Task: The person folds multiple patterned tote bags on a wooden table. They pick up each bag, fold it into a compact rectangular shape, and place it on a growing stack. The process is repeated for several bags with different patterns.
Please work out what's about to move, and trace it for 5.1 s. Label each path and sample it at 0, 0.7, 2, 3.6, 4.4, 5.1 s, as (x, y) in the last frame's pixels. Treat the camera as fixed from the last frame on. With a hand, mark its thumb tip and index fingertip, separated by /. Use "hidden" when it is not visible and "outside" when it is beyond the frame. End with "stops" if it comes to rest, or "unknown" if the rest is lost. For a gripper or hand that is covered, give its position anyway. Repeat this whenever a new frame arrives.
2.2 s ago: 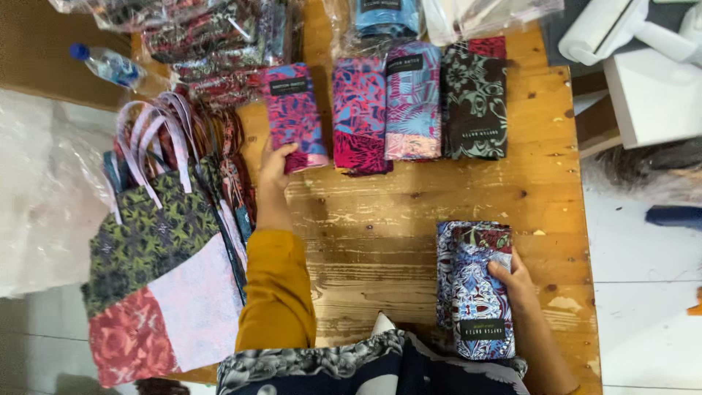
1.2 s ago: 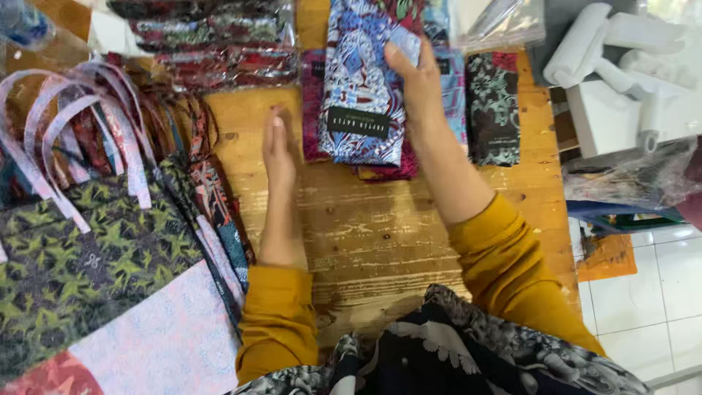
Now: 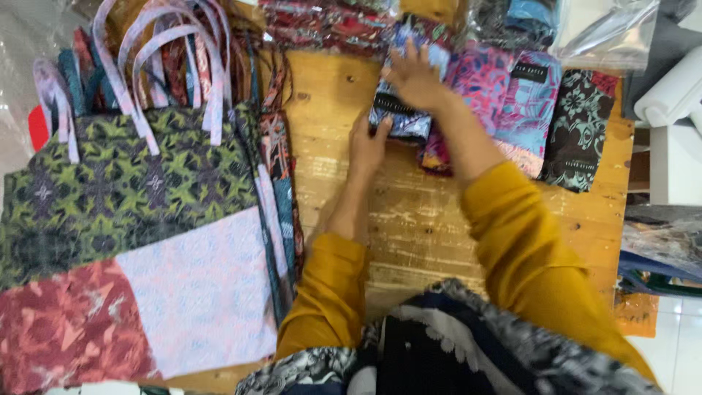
green, red and lilac patchwork tote bag: (132, 250) (132, 250) (94, 264) (529, 359) (469, 316) (473, 337)
left hand: (390, 116)/(377, 104) (292, 325)/(277, 299) (73, 352)/(110, 331) outside (365, 360)/(356, 331) (345, 371)/(352, 358)
right hand: (387, 73)/(398, 44) (313, 195)/(318, 184) (220, 327)/(219, 314) outside (514, 356)/(524, 336) (569, 393)/(559, 379)

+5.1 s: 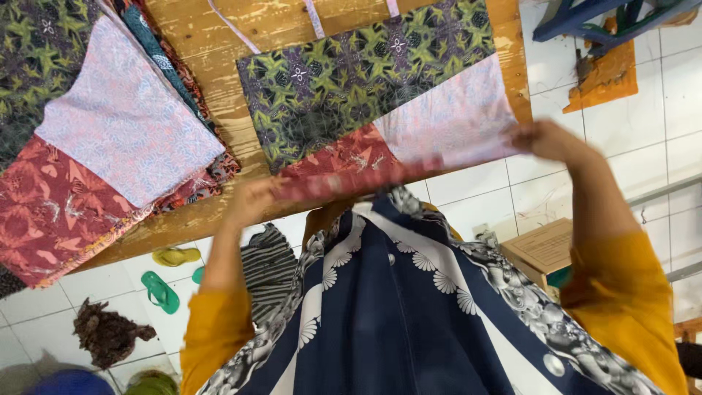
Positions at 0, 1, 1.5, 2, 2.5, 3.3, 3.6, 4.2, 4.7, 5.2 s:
green, red and lilac patchwork tote bag: (375, 115) (362, 104) (359, 98) (361, 93) (360, 99) (356, 82) (373, 110) (373, 97) (370, 103) (371, 126)
left hand: (276, 196)/(282, 187) (251, 165)/(242, 157) (257, 158)/(250, 160) (252, 154)/(235, 149) (309, 143)/(290, 120) (266, 124)/(262, 114) (290, 191)/(292, 186) (244, 68)/(241, 61) (306, 189)/(287, 157) (309, 238)/(316, 210)
right hand: (511, 144)/(501, 139) (472, 76)/(473, 71) (467, 60)/(470, 58) (472, 58)/(481, 42) (407, 97)/(411, 67) (464, 34)/(466, 34) (511, 132)/(491, 123) outside (468, 134)/(463, 105) (446, 205)/(438, 173)

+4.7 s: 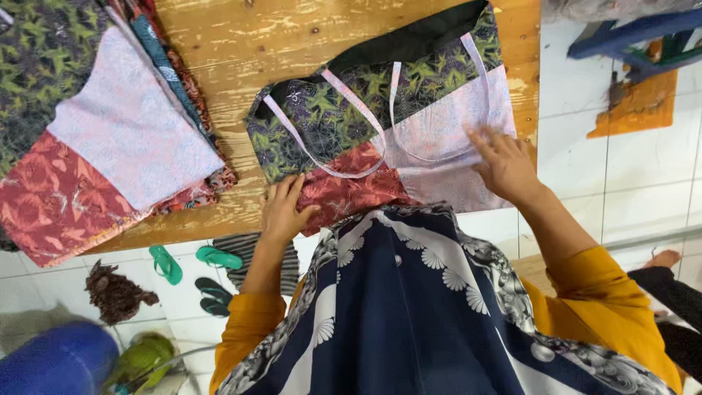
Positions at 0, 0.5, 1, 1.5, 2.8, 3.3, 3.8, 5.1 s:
green, red and lilac patchwork tote bag: (384, 132) (383, 152) (375, 156) (372, 190) (386, 125) (409, 111) (402, 117) (314, 106)
left hand: (316, 208)/(300, 177) (316, 254)/(325, 228) (352, 247)/(347, 217) (275, 265)/(281, 258) (265, 132)/(260, 116) (305, 153)/(300, 148) (295, 151)/(292, 155) (296, 222)/(292, 221)
right hand: (480, 169)/(477, 141) (453, 236)/(448, 205) (458, 211)/(447, 202) (488, 237)/(483, 231) (458, 59)/(467, 43) (414, 62)/(402, 52) (371, 91)/(366, 85) (293, 93)/(282, 63)

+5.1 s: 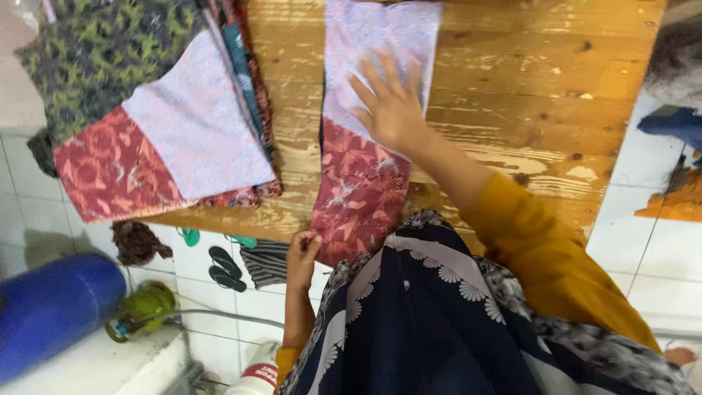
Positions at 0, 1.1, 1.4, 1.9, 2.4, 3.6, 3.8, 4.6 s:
green, red and lilac patchwork tote bag: (371, 132) (353, 159) (364, 161) (364, 162) (364, 162) (370, 140) (373, 143) (373, 155)
left hand: (318, 241)/(314, 237) (324, 254)/(319, 241) (330, 262)/(348, 250) (331, 252)/(332, 244) (333, 247)/(325, 229) (346, 203)/(341, 191) (346, 198)/(338, 189) (356, 211)/(361, 181)
right hand: (354, 117)/(351, 83) (385, 266)/(367, 244) (383, 275)/(375, 242) (397, 253)/(391, 234) (401, 223)/(403, 215) (402, 212)/(401, 191) (417, 197)/(417, 198) (374, 230)/(373, 194)

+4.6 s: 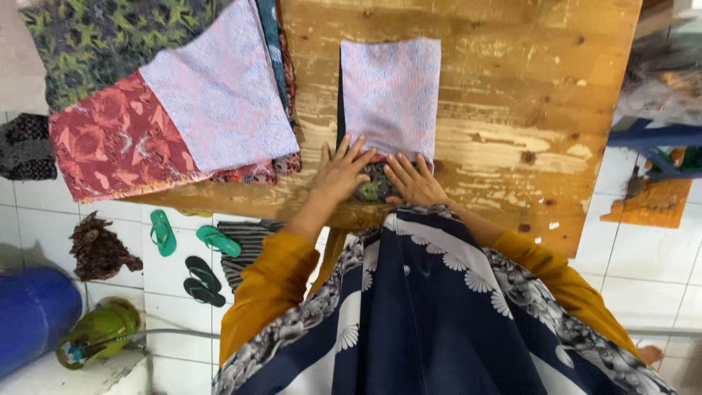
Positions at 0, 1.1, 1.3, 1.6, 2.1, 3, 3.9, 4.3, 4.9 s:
green, red and lilac patchwork tote bag: (388, 123) (376, 141) (380, 147) (385, 151) (383, 153) (377, 179) (388, 176) (390, 162) (403, 188)
left hand: (370, 178)/(377, 147) (361, 184)/(372, 125) (362, 184)/(355, 131) (354, 172)/(373, 131) (355, 162)/(374, 137) (349, 191)/(337, 176) (355, 202)/(360, 200) (363, 178)/(359, 150) (389, 205)/(381, 197)
right hand: (387, 199)/(386, 162) (406, 110)/(377, 100) (413, 136)/(387, 125) (417, 149)/(394, 138) (408, 126)/(404, 104) (394, 218)/(385, 193) (411, 163)/(408, 146) (419, 147)/(418, 132) (435, 178)/(419, 172)

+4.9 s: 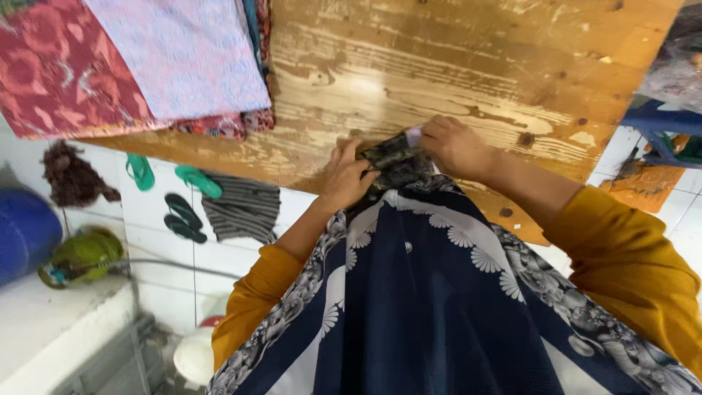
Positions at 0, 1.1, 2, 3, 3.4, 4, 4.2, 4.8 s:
green, red and lilac patchwork tote bag: (395, 160) (383, 153) (389, 175) (405, 122) (404, 127) (407, 129) (409, 129) (475, 28)
left hand: (378, 177)/(371, 167) (343, 151)/(357, 142) (370, 163)/(369, 158) (391, 86)/(389, 69) (401, 76)/(399, 72) (394, 84)/(387, 86) (406, 85)/(398, 85) (454, 83)/(444, 53)
right hand: (431, 152)/(414, 144) (417, 174)/(413, 148) (429, 170)/(423, 168) (427, 112)/(432, 120) (423, 110)/(433, 122) (404, 141)/(406, 108) (406, 139)/(412, 105) (478, 41)/(477, 29)

